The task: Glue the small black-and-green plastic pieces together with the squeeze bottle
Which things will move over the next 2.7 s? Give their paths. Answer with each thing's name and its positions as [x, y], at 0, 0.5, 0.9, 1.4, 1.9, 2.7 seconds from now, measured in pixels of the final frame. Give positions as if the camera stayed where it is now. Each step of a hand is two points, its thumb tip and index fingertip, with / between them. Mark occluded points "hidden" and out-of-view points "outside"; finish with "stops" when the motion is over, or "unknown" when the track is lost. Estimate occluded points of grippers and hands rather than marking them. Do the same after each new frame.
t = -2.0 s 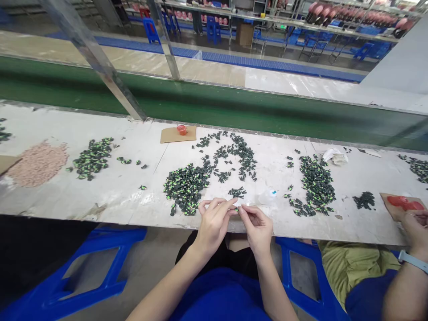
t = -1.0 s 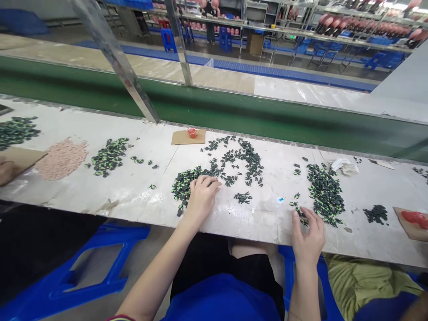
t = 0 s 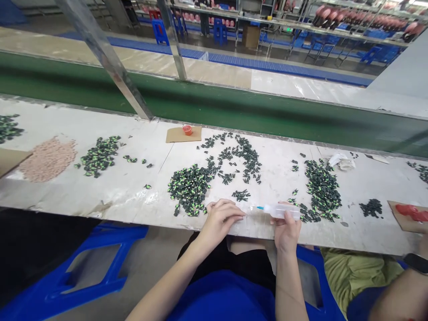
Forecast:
translucent squeeze bottle with blue tip: [284, 211] [263, 214] [261, 214] [261, 213] [262, 215] [279, 196]
small black-and-green plastic piece: [243, 217] [234, 215] stops
left hand: [239, 214]/[244, 218] [231, 214]/[236, 214] stops
right hand: [284, 209]/[279, 207] [260, 209]/[261, 218] [257, 208]/[259, 217] [257, 208]/[259, 219] [259, 209]/[261, 220] [267, 198]/[285, 202]

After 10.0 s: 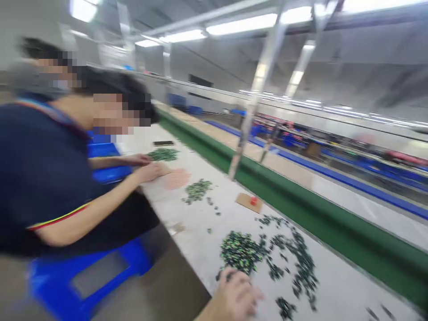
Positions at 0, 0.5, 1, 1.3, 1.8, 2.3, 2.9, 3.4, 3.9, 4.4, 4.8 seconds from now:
left hand: [252, 309]/[259, 299] [238, 288]/[240, 299] [244, 308]/[247, 308] [255, 263]/[255, 264] [259, 270]/[260, 277] [262, 317]/[265, 320] outside outside stops

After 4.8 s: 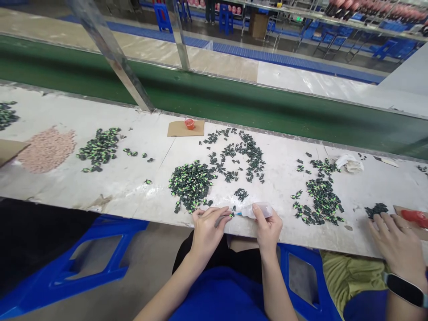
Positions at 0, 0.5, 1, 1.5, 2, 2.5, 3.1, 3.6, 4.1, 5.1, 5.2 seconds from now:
translucent squeeze bottle with blue tip: [256, 211] [279, 198] [274, 197] [274, 197] [274, 197] [274, 197] [274, 197] [274, 197] [274, 197] [293, 215] [293, 215]
small black-and-green plastic piece: [231, 216] [231, 215] [231, 215] [230, 216] [228, 211] [233, 215] [241, 220] [247, 226] hidden hidden hidden
small black plastic piece: hidden [235, 210] [235, 210] [236, 212] [238, 212] [236, 214] [243, 220] [249, 225] hidden hidden hidden
left hand: [227, 214]/[231, 211] [227, 203]/[236, 207] [228, 208]/[231, 209] [225, 215]/[228, 216] [222, 211]/[228, 211] [227, 213]/[233, 213] [234, 215]/[242, 220] [240, 223]/[250, 226] [209, 186]/[218, 186] [226, 198]/[235, 203] [233, 207]/[241, 212]
right hand: [257, 205]/[256, 213] [269, 199]/[286, 194] [258, 209]/[272, 201] [239, 209]/[236, 209] [239, 210]/[235, 211] [236, 216]/[234, 214] [243, 222]/[240, 225] [247, 227]/[249, 234] [298, 208]/[311, 202] [300, 211]/[289, 207] [300, 211]/[289, 207]

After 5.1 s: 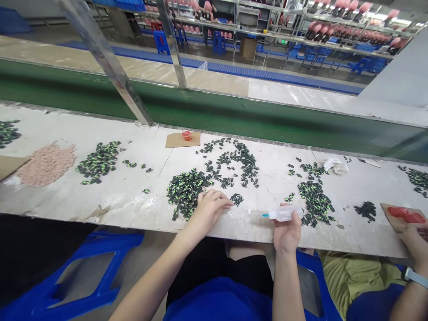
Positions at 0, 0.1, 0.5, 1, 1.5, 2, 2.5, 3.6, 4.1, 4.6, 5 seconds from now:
translucent squeeze bottle with blue tip: [284, 214] [285, 214] [264, 216] [253, 214] [252, 212] [253, 213] [251, 213] [267, 194] stops
small black-and-green plastic piece: hidden hidden [229, 220] [230, 219] [230, 219] [230, 219] [230, 219] [226, 215] [226, 212] [233, 216] [237, 216]
small black plastic piece: hidden hidden hidden hidden hidden hidden hidden hidden [239, 204] [235, 214] [238, 215]
left hand: [222, 203]/[231, 207] [228, 211]/[236, 216] [221, 220]/[229, 218] [225, 220]/[229, 213] [225, 221]/[228, 213] [225, 220]/[228, 214] [225, 221]/[228, 213] [221, 215]/[226, 216] [220, 213]/[226, 213] [226, 214]/[234, 215] [228, 214]/[237, 217]
right hand: [291, 210]/[282, 207] [291, 210]/[282, 208] [263, 210]/[261, 212] [251, 208]/[251, 215] [250, 207]/[250, 215] [251, 206]/[252, 214] [251, 206]/[251, 214] [247, 204]/[246, 200] [239, 207]/[237, 205] [237, 214]/[235, 213] [239, 218]/[237, 219]

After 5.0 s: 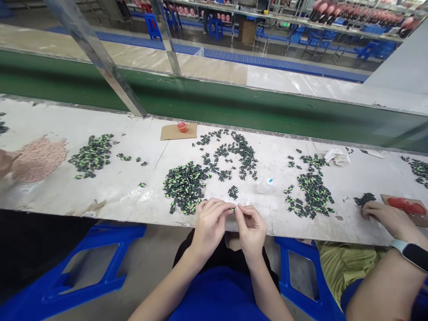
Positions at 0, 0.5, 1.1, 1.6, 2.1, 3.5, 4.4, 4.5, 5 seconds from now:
translucent squeeze bottle with blue tip: [265, 186] [265, 186] [265, 186] [265, 188] [275, 202] [247, 207] [274, 204] [271, 196] [264, 188]
small black-and-green plastic piece: [235, 209] [237, 210] [288, 198] hidden hidden hidden hidden hidden hidden
left hand: [226, 207]/[234, 210] [225, 207]/[237, 209] [215, 198]/[222, 195] [207, 200]/[211, 199] [227, 213]/[226, 215] [222, 213]/[222, 213] [222, 211]/[223, 212] [222, 211]/[224, 210] [219, 210]/[224, 209]
right hand: [236, 210]/[235, 212] [237, 212]/[239, 206] [284, 201]/[289, 199] [258, 188]/[267, 184] [275, 198]/[271, 195] [244, 202]/[245, 207] [269, 201]/[273, 201] [266, 196]/[278, 199] [245, 200]/[248, 201]

